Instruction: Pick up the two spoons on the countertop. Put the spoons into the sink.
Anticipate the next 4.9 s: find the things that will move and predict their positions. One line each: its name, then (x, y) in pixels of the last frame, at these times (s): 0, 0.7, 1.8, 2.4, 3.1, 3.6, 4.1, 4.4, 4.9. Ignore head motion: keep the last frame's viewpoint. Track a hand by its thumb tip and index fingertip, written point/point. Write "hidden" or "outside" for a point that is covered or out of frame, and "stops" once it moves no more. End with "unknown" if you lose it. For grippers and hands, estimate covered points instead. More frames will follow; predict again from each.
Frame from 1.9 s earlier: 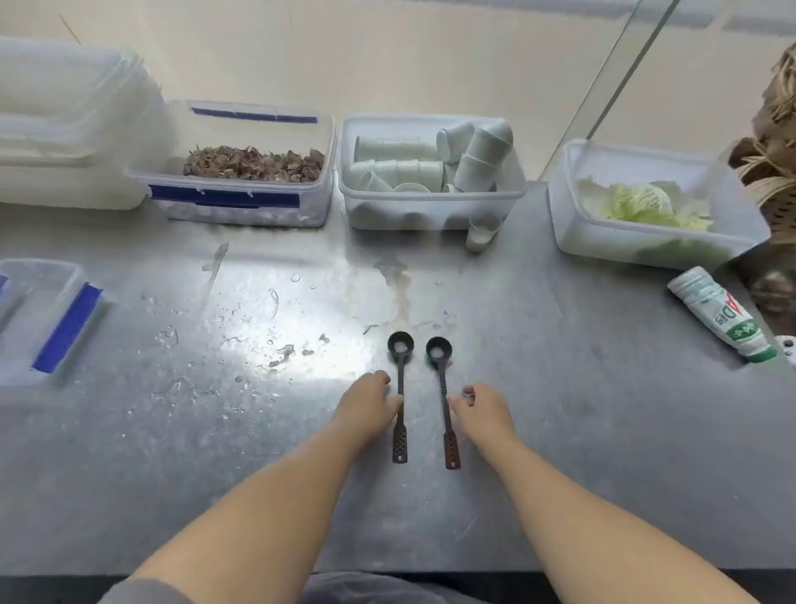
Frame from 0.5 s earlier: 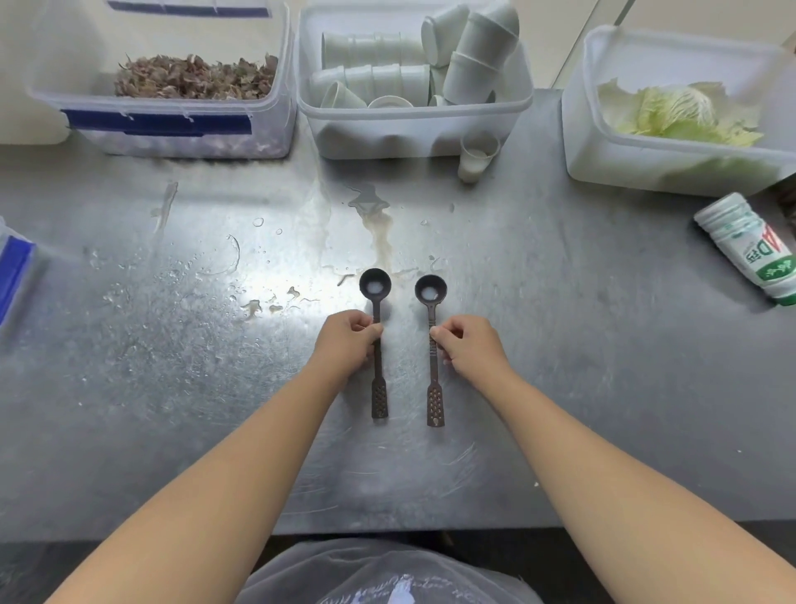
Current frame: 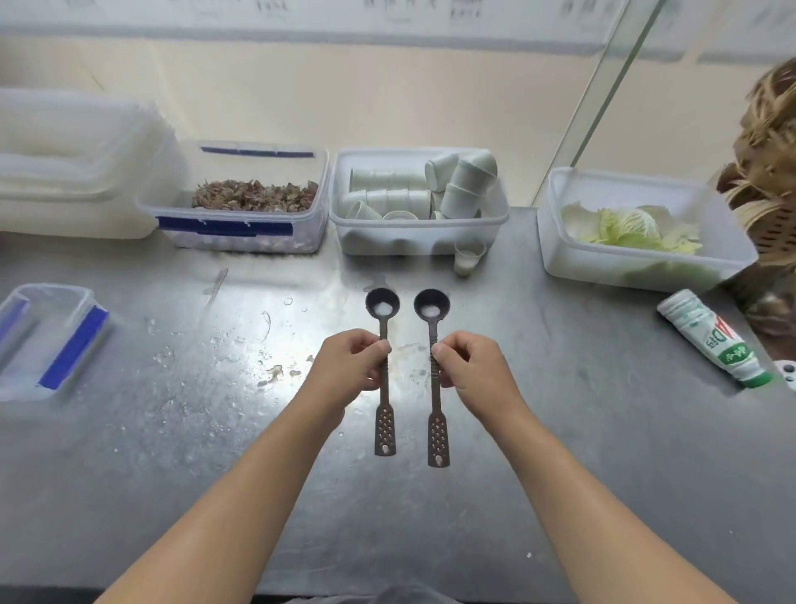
dark brown long-handled spoon: (384, 371) (356, 361) hidden hidden hidden hidden hidden hidden hidden
dark brown long-handled spoon: (435, 377) (434, 350) outside hidden hidden hidden hidden hidden hidden
left hand: (388, 345)/(388, 355) (349, 313)/(361, 331) unknown
right hand: (435, 348)/(434, 366) (422, 295)/(424, 328) unknown

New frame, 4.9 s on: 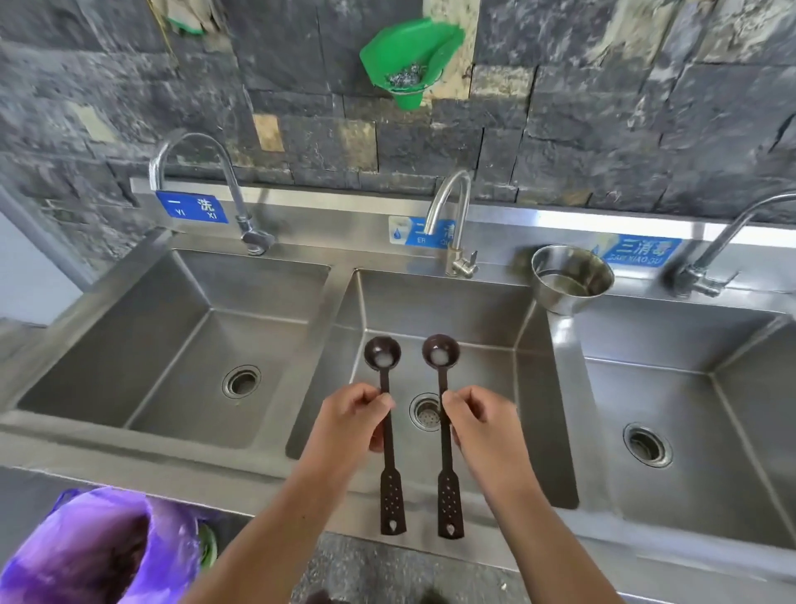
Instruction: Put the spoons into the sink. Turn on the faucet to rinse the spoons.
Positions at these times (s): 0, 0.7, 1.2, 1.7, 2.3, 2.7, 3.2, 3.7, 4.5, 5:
dark brown long-handled spoon: (388, 433) (368, 359) (374, 360) (376, 364) (377, 365) (377, 362) (376, 359) (375, 354) (376, 360) (376, 360)
dark brown long-handled spoon: (445, 435) (407, 356) (400, 360) (399, 366) (395, 360) stops
left hand: (387, 400)/(391, 414) (368, 347)/(373, 343) (373, 351)/(378, 344) (376, 358)/(381, 353) (376, 358)/(377, 357) (375, 356)/(376, 356) (375, 353)/(375, 355) (374, 349)/(375, 350) (411, 271)/(410, 255) (419, 264)/(418, 254)
right hand: (444, 394)/(447, 421) (410, 338)/(406, 348) (405, 348)/(403, 355) (403, 354)/(402, 360) (401, 349)/(398, 352) (398, 350)/(397, 357) (397, 350)/(396, 358) (399, 346)/(399, 354) (459, 273)/(473, 275) (462, 267)/(461, 264)

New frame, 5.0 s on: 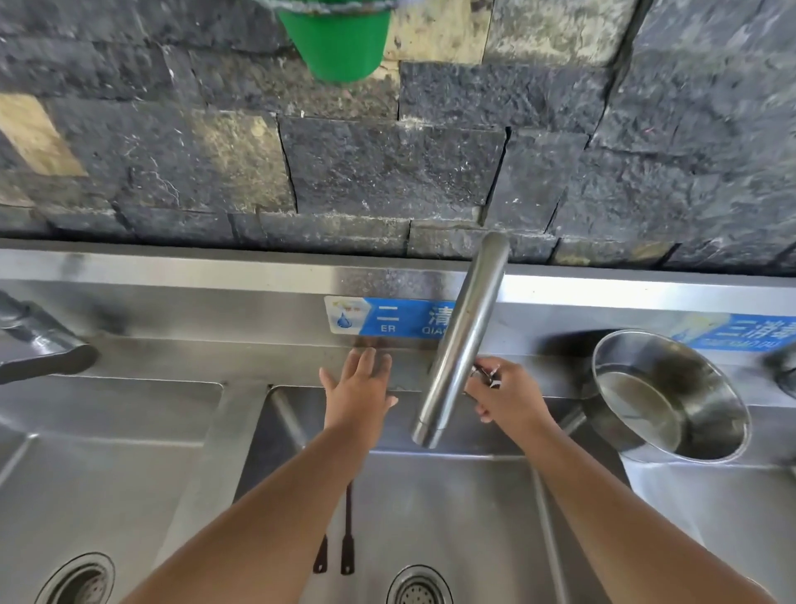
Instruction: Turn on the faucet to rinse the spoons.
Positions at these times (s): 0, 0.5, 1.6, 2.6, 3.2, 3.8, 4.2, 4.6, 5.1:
left hand: (387, 377)/(384, 351) (391, 382)/(376, 346) (391, 373)/(387, 352) (394, 383)/(380, 348) (379, 410)/(375, 364) (335, 517)/(339, 497) (341, 532)/(347, 519) (344, 538)/(349, 514) (351, 565)/(356, 550)
right hand: (465, 379)/(462, 371) (465, 377)/(462, 384) (468, 379)/(459, 369) (472, 378)/(458, 374) (487, 400)/(482, 386) (389, 482)/(385, 479) (354, 486)/(356, 491) (350, 495)/(350, 508) (363, 507)/(363, 526)

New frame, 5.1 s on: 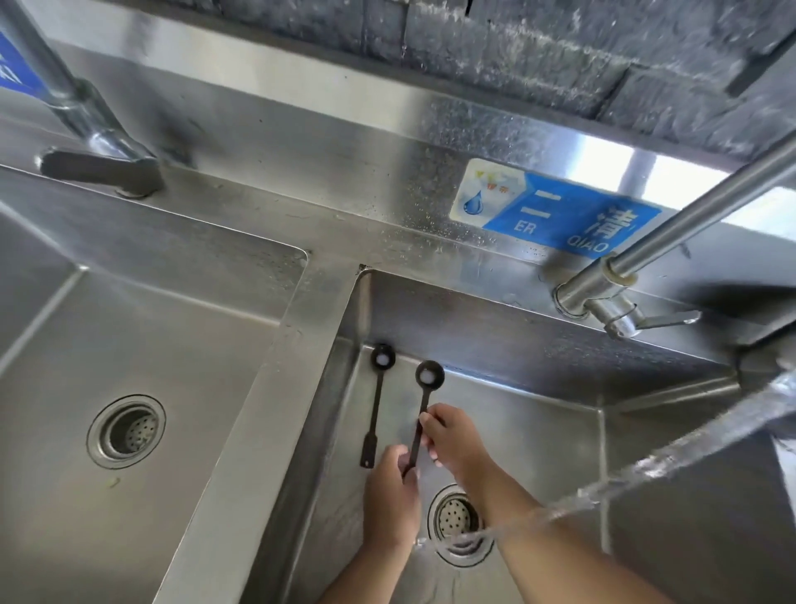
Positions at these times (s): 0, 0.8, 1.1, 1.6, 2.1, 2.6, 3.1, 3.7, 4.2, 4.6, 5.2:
dark brown long-handled spoon: (418, 431) (458, 580) outside outside outside outside outside outside outside outside outside
left hand: (411, 473)/(417, 460) outside outside outside outside outside/(494, 588) outside outside outside outside outside
right hand: (429, 420)/(425, 438) (465, 539)/(465, 574) outside outside (489, 571)/outside (510, 493)/(488, 453) (517, 483)/(498, 463) (538, 476)/(514, 454) (534, 456)/(514, 452) (524, 511)/(506, 471) (525, 488)/(511, 461)

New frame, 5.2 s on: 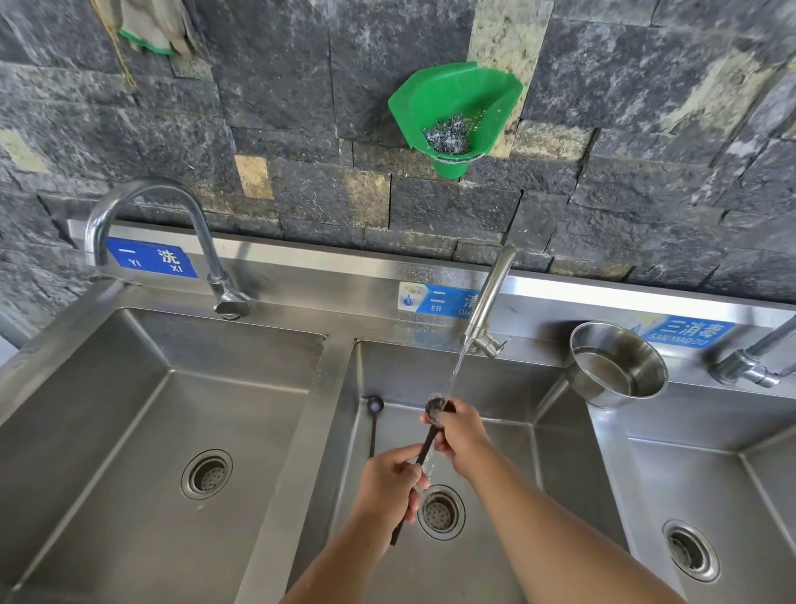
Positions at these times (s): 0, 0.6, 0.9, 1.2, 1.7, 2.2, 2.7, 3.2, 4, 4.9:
dark brown long-handled spoon: (417, 469) (426, 458) (428, 454) (432, 439) (434, 436) (444, 407) (449, 392) (445, 417) (443, 413) (454, 433)
left hand: (414, 472)/(430, 447) (422, 458)/(443, 456) (428, 440)/(451, 447) (434, 425)/(450, 435) (438, 424)/(456, 424) (459, 369)/(463, 379) (442, 426)/(458, 428) (455, 384)/(464, 395) (452, 382)/(465, 392) (449, 448)/(458, 461)
right hand: (436, 418)/(428, 406) (440, 404)/(432, 390) (421, 386)/(427, 382) (432, 365)/(439, 379) (461, 357)/(435, 364) (465, 331)/(444, 335) (468, 317)/(451, 319) (463, 342)/(443, 345) (465, 340)/(444, 344) (492, 366)/(464, 375)

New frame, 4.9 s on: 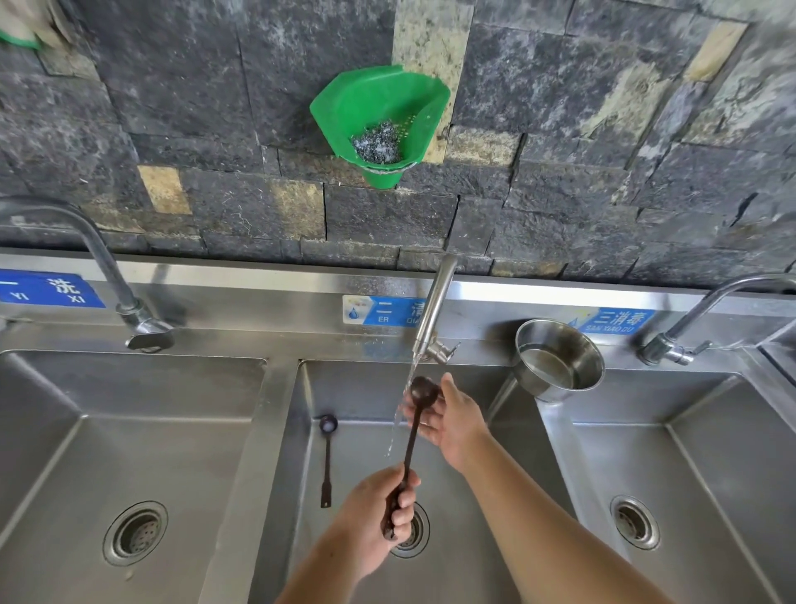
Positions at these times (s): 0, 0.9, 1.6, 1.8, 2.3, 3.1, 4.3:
dark brown long-handled spoon: (409, 456) (470, 476) (472, 463) (469, 466) (465, 462) stops
left hand: (405, 472)/(416, 485) (471, 524)/(482, 509) (474, 498)/(481, 487) (469, 501)/(477, 493) (467, 499)/(459, 502) (467, 497)/(460, 495) (381, 501)/(375, 503)
right hand: (443, 378)/(416, 390) (469, 448)/(469, 442) (474, 463)/(472, 462) (469, 469)/(467, 466) (464, 462)/(461, 460) (465, 459)/(464, 464) (409, 482)/(404, 485)

